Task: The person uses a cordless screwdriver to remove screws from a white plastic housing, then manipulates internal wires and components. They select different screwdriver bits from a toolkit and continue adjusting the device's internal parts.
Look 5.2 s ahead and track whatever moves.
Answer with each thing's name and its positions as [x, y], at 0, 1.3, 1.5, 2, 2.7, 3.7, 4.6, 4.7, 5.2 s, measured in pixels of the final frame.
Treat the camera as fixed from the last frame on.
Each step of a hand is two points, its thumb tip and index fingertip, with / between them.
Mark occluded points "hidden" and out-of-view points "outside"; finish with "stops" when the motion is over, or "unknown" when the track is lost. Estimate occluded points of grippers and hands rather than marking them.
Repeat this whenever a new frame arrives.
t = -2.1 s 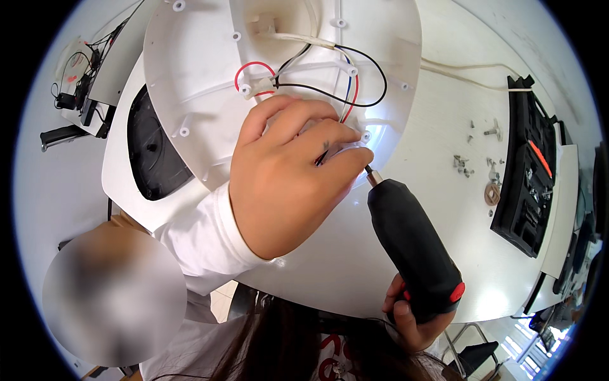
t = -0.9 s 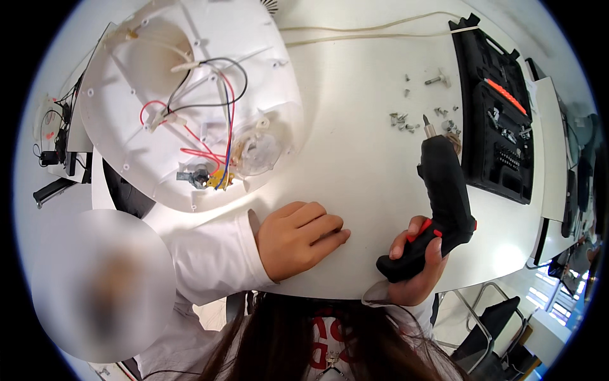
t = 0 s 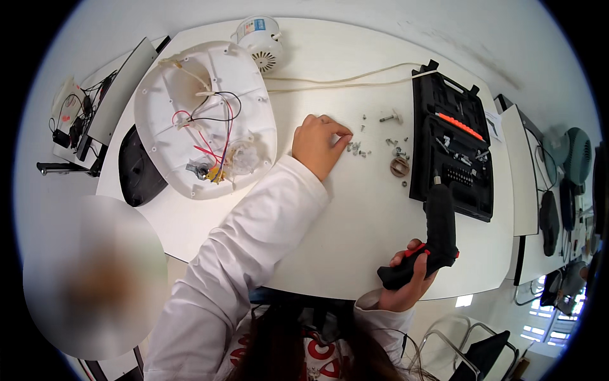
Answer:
black and red cordless screwdriver: [438, 238] [381, 258] [373, 256] [363, 251] [375, 248] [425, 239] stops
white plastic fan base housing: [207, 121] [207, 121] [207, 121] [207, 121] [207, 121] [212, 116] [234, 110] stops
wire bundle with round timer and yellow circuit board: [228, 154] [228, 154] [228, 154] [228, 154] [228, 154] [236, 151] [251, 146] [254, 148] [255, 150]
left hand: [346, 138]/[348, 136] [336, 136]/[339, 132] [336, 136]/[341, 133] [336, 139]/[341, 135] [334, 139]/[340, 134] [170, 169]/[140, 144] [206, 168]/[190, 143] [207, 167]/[191, 142] [205, 169]/[195, 151]
right hand: [425, 255]/[434, 237] [362, 287]/[396, 259] [355, 286]/[384, 259] [353, 286]/[369, 257] [388, 280]/[397, 250] [376, 255]/[390, 228] [258, 171]/[259, 134] stops

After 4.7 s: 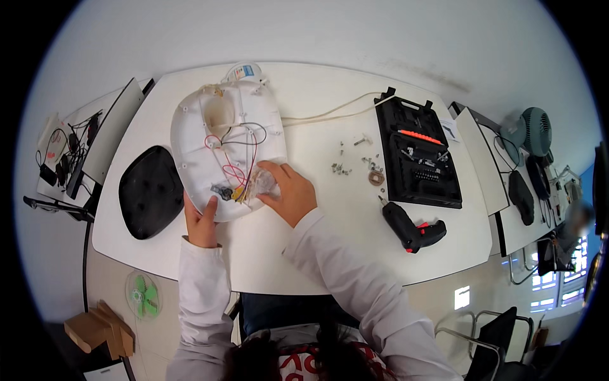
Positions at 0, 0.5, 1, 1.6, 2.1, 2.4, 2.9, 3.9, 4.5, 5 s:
white plastic fan base housing: [229, 150] [229, 149] [242, 148] [245, 148] [249, 147] [249, 145] [251, 153] [246, 154] stops
wire bundle with round timer and yellow circuit board: [252, 180] [253, 181] [265, 188] [269, 188] [273, 185] [274, 184] [277, 190] [277, 190] [279, 195] [292, 181]
left hand: [215, 198]/[196, 177] [213, 200]/[201, 185] [219, 200]/[202, 183] [219, 205]/[207, 185] [222, 205]/[209, 184] [222, 205]/[210, 186] [222, 206]/[207, 185] [227, 208]/[204, 186] [225, 207]/[203, 185] [223, 205]/[209, 185]
right hand: [262, 196]/[262, 165] [262, 199]/[264, 168] [266, 208]/[266, 175] [271, 210]/[268, 179] [273, 209]/[272, 182] [274, 208]/[275, 175] [269, 209]/[287, 172] [275, 208]/[289, 173] [275, 213]/[283, 179] [286, 194]/[288, 163]

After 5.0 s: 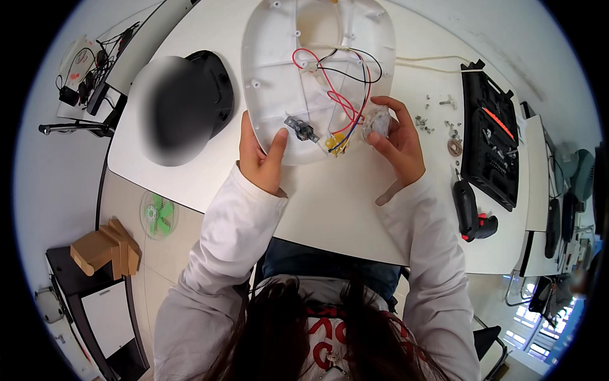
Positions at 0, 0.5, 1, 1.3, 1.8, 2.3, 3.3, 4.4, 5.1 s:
white plastic fan base housing: [316, 74] [319, 79] [289, 64] [278, 46] [263, 48] [271, 41] [269, 49] [316, 68] [319, 72]
wire bundle with round timer and yellow circuit board: [362, 121] [395, 97] [379, 66] [384, 54] [353, 77] [285, 76] [292, 93] [330, 119] [370, 132]
small white plastic knob: hidden hidden hidden hidden hidden hidden [449, 94] [439, 63] [439, 63]
left hand: [284, 130]/[269, 102] [284, 130]/[273, 105] [216, 103]/[221, 87] [185, 71]/[201, 54] [181, 76]/[203, 60] [191, 89]/[202, 74] [199, 104]/[209, 89] [252, 113]/[254, 89] [254, 110]/[258, 88]
right hand: [369, 136]/[376, 100] [416, 99]/[389, 86] [436, 83]/[395, 71] [442, 52]/[398, 47] [378, 107]/[380, 42] [312, 112]/[311, 90] [447, 98]/[448, 93] [328, 137]/[330, 110] [383, 109]/[368, 124]

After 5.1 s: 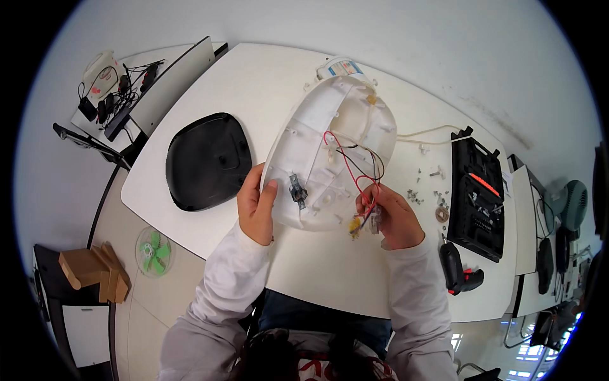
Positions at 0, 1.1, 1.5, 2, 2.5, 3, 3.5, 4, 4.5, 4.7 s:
wire bundle with round timer and yellow circuit board: [367, 208] [372, 180] [394, 178] [399, 181] [392, 181] [389, 192] [380, 194] [376, 197] [368, 198] [368, 201]
left hand: [273, 183]/[277, 163] [266, 183]/[271, 165] [264, 184]/[269, 169] [266, 184]/[271, 169] [263, 182]/[269, 167] [262, 181]/[268, 167] [262, 182]/[268, 167] [288, 223]/[263, 198] [365, 218]/[358, 210] [360, 222]/[352, 214]
right hand: [379, 188]/[366, 201] [376, 155]/[374, 136] [388, 142]/[388, 141] [396, 136]/[391, 140] [419, 128]/[410, 128] [414, 123]/[406, 122] [409, 148]/[399, 133] [410, 154]/[393, 135] [403, 170]/[391, 147] [397, 176]/[388, 157]

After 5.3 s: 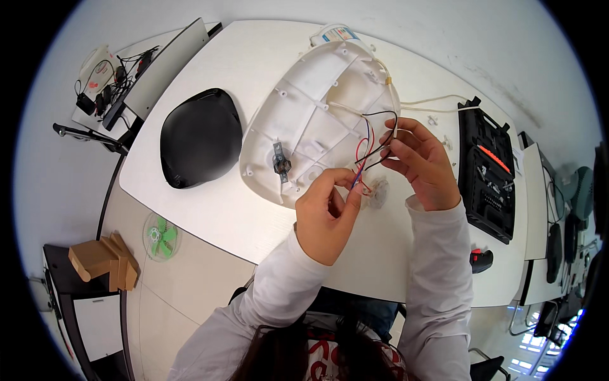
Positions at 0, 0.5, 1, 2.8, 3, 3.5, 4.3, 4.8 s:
white plastic fan base housing: [320, 123] [320, 126] [326, 135] [317, 126] stops
wire bundle with round timer and yellow circuit board: [367, 170] [372, 169] [378, 177] [353, 168] [354, 169] [346, 169] [375, 176] [383, 178]
left hand: [357, 190]/[352, 182] [373, 212]/[371, 183] [380, 217]/[384, 189] [249, 181]/[239, 155] [250, 183]/[241, 157] unknown
right hand: [396, 142]/[388, 123] [394, 143]/[389, 126] [377, 154]/[380, 143] [352, 141]/[356, 123] [354, 140]/[358, 123] [348, 143]/[357, 121] [374, 138]/[372, 122] [375, 155]/[381, 147]

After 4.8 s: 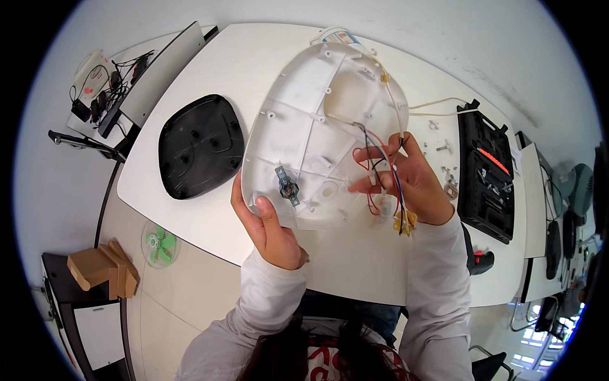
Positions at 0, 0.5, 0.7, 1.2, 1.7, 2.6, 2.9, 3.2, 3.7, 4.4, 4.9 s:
white plastic fan base housing: [324, 135] [319, 140] [318, 142] [302, 151] stops
wire bundle with round timer and yellow circuit board: [391, 188] [389, 183] [380, 192] [360, 196] [358, 198] [357, 200] [351, 199] [350, 199] [352, 202] [350, 204] [345, 206]
right hand: [383, 165]/[388, 156] [385, 181]/[390, 144] [373, 201]/[373, 153] [354, 213]/[355, 175] [354, 214]/[347, 180] [379, 176]/[371, 173] [361, 191]/[353, 176] [356, 196]/[352, 180] [364, 193]/[356, 180] [361, 203]/[355, 179] [364, 228]/[361, 210]

